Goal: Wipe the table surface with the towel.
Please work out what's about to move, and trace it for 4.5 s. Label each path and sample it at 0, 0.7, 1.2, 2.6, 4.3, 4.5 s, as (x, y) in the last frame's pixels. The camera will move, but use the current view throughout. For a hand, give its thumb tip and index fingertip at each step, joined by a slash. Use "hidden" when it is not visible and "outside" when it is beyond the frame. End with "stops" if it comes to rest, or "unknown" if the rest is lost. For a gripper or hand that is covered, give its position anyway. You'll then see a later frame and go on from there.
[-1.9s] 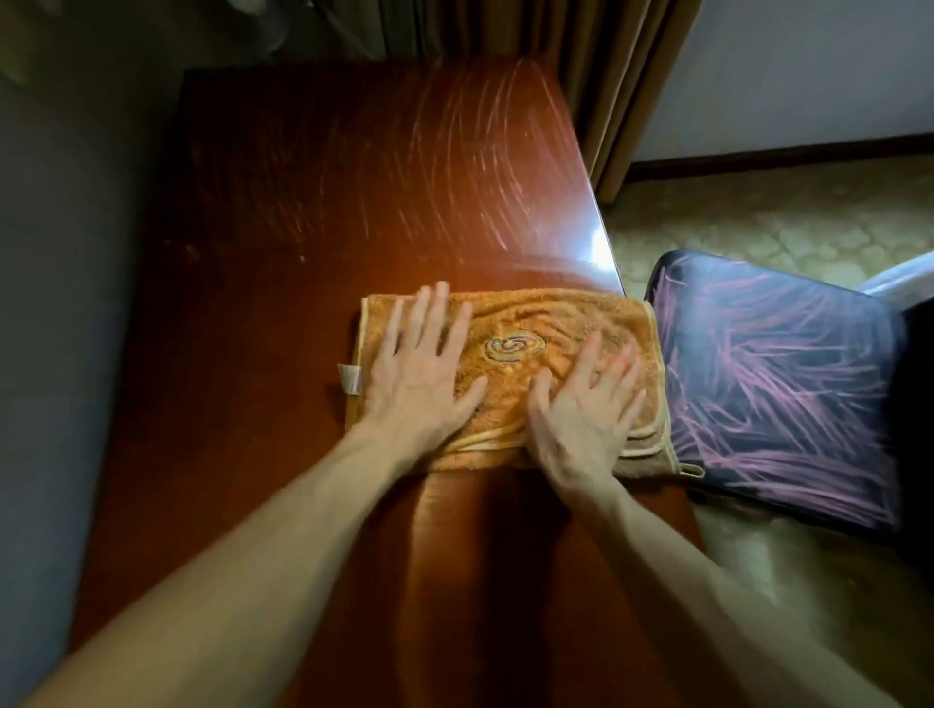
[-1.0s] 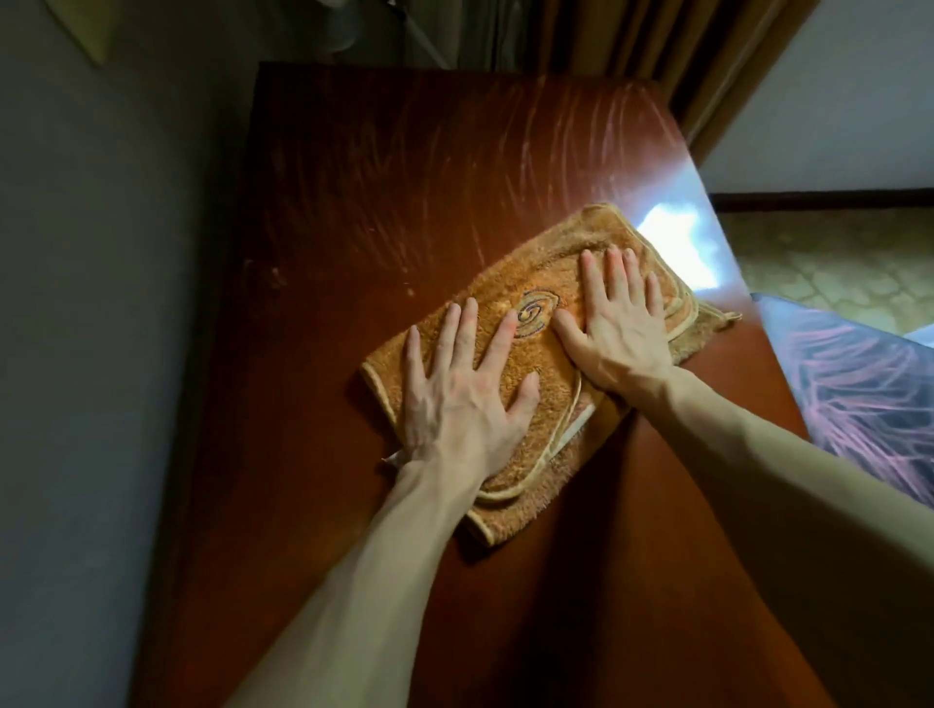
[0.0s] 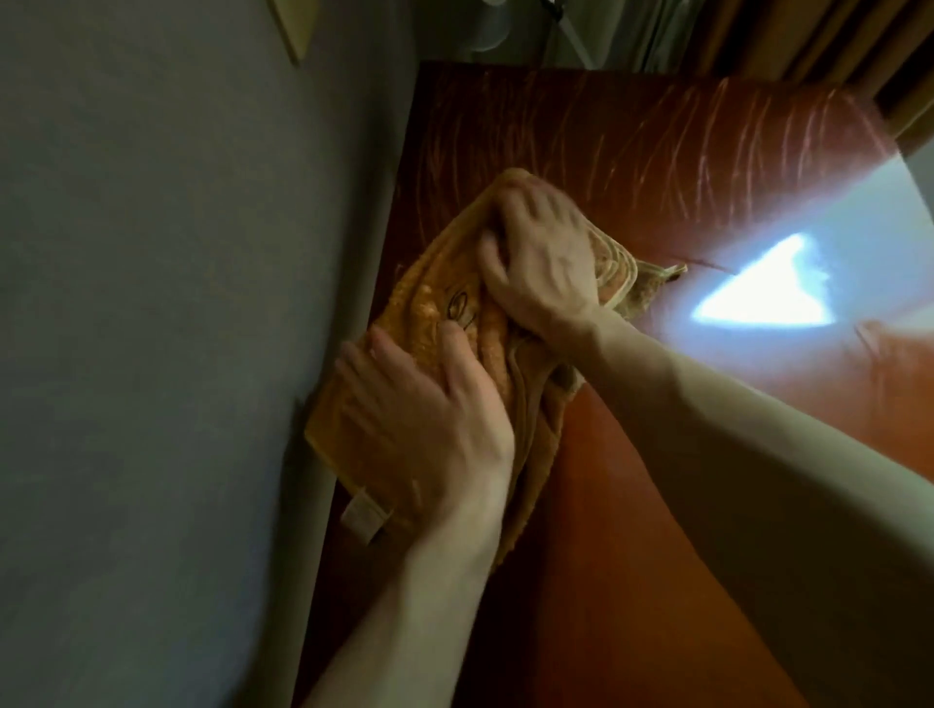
orange towel: (467, 358) (505, 290) (532, 271) (782, 308) hidden hidden
left hand: (442, 328)/(364, 328) (481, 239)/(394, 208) (539, 206)/(452, 164) (837, 251)/(752, 175) unknown
right hand: (486, 227)/(499, 199) (556, 250)/(571, 195) (588, 257)/(598, 205) (860, 321)/(887, 266) unknown

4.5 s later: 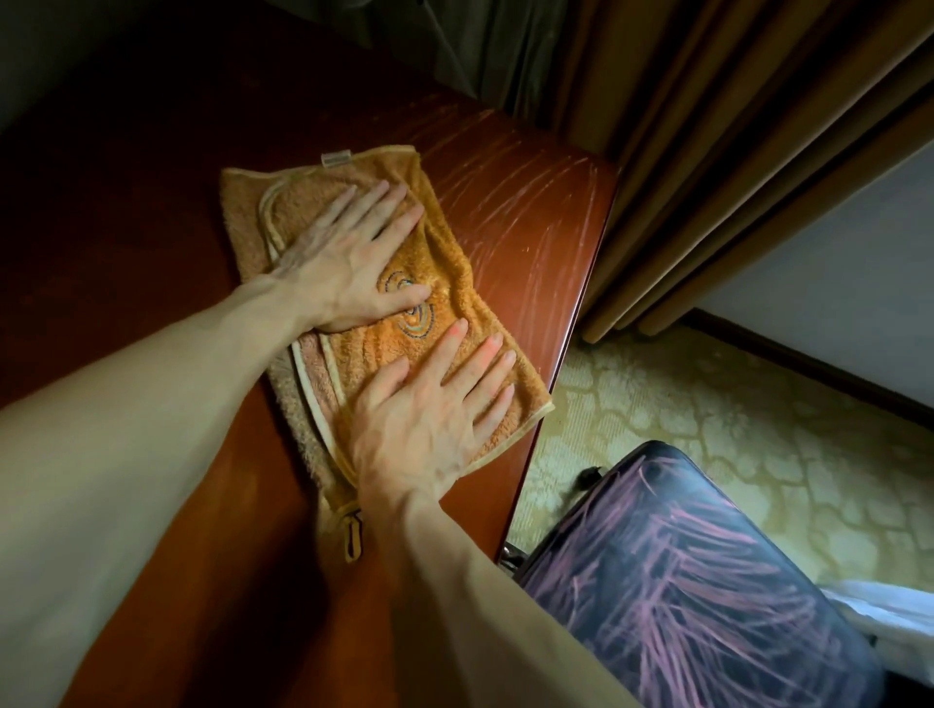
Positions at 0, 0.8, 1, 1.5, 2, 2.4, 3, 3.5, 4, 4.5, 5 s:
orange towel: hidden (403, 338) (405, 329) (453, 333) (490, 341) (442, 293) (454, 280) (477, 255) (296, 196) (175, 153) (186, 133)

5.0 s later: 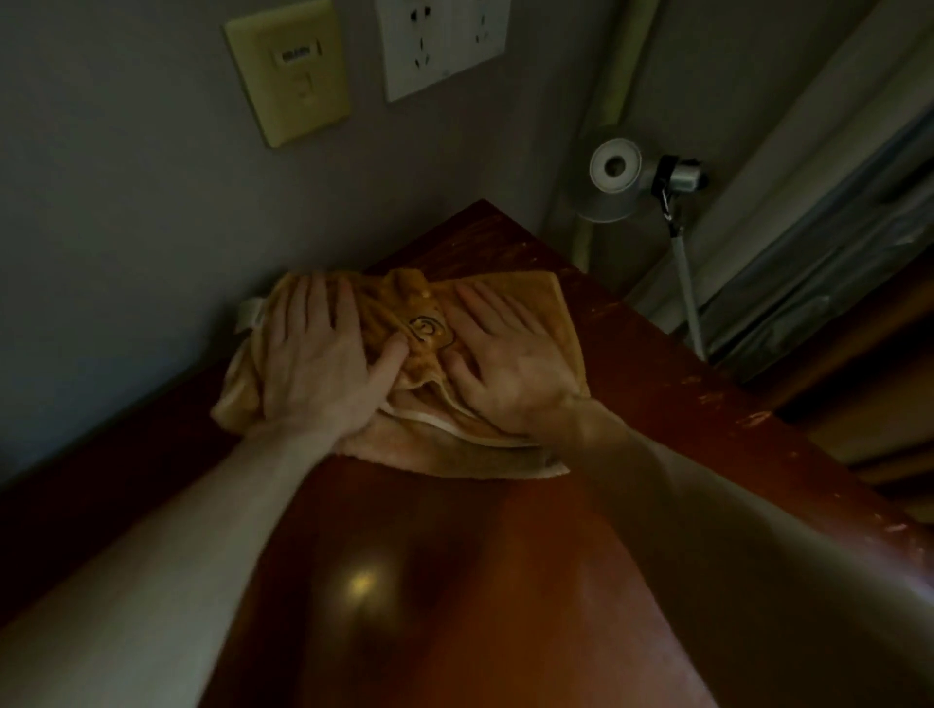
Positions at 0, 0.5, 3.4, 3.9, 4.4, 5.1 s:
orange towel: (416, 371) (430, 383) hidden hidden outside outside
left hand: (401, 334)/(334, 283) (409, 300)/(324, 274) unknown
right hand: (445, 348)/(443, 296) (469, 389)/(451, 309) unknown

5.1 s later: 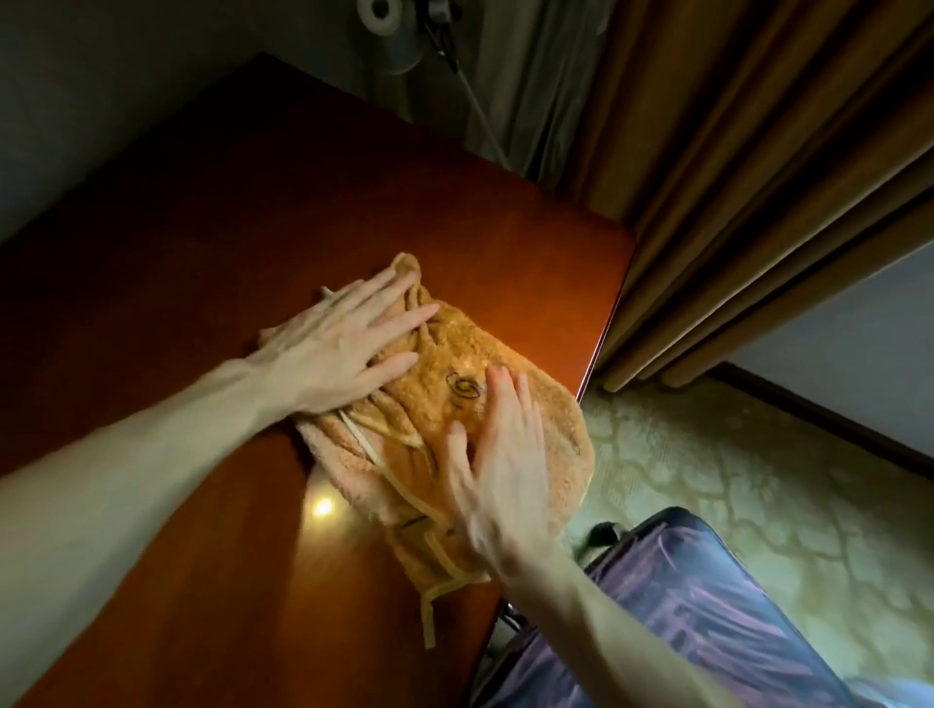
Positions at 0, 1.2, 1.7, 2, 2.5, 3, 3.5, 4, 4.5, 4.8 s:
orange towel: (435, 423) (416, 417) (430, 392) (437, 378) (482, 278) (466, 316) outside outside outside outside
left hand: (414, 353)/(432, 301) (395, 356)/(388, 303) unknown

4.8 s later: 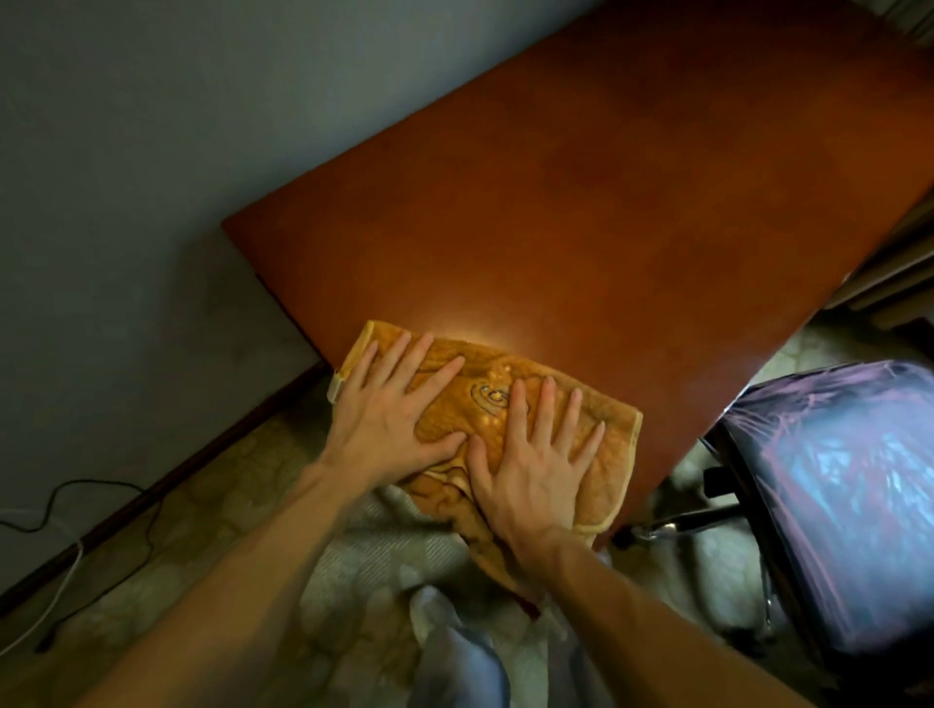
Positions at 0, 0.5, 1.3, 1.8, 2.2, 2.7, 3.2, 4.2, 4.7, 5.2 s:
orange towel: (479, 438) (437, 315) (359, 215) (398, 233) (564, 319) (626, 321) (554, 128) (663, 185) (740, 246) (714, 93)
left hand: (462, 429)/(453, 356) (421, 310)/(392, 253) (342, 208)/(292, 176) (396, 234)/(336, 203) (562, 325)/(501, 292) (621, 329)/(563, 295) (552, 122)/(502, 99) (659, 179)/(621, 140) (730, 246)/(689, 203) (717, 82)/(689, 46)
right hand: (476, 436)/(522, 385) (438, 308)/(447, 251) (355, 197)/(340, 154) (405, 226)/(382, 178) (574, 316)/(550, 260) (639, 315)/(609, 260) (564, 115)/(543, 76) (680, 182)/(677, 138) (756, 240)/(750, 190) (735, 86)/(732, 53)

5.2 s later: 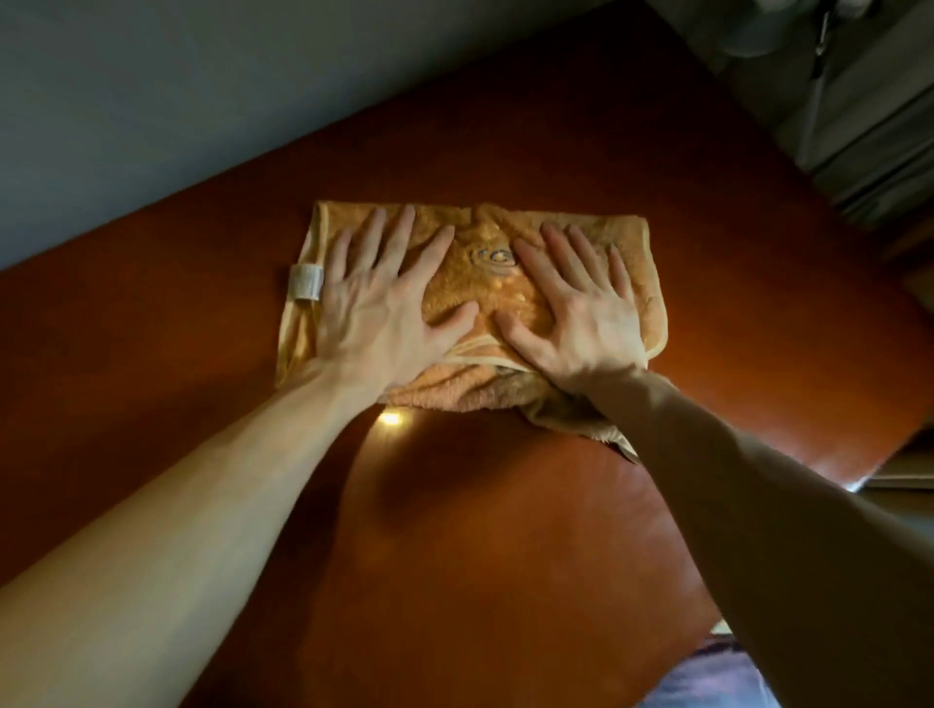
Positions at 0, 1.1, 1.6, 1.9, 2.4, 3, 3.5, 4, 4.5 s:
orange towel: (474, 309) (534, 278) (547, 548) (566, 501) (639, 197) (650, 87) (660, 159) (588, 451) outside
left hand: (469, 302)/(442, 224) (534, 274)/(522, 199) (542, 552)/(510, 435) (564, 500)/(523, 397) (650, 191)/(596, 133) (673, 69)/(644, 21) (667, 160)/(646, 104) (596, 470)/(598, 373) outside/(338, 639)
right hand: (501, 311)/(522, 239) (556, 292)/(598, 231) (576, 572)/(634, 493) (595, 516)/(643, 432) (666, 188)/(692, 144) (680, 83)/(702, 42) (683, 172)/(720, 125) (609, 485)/(666, 420) outside/(434, 688)

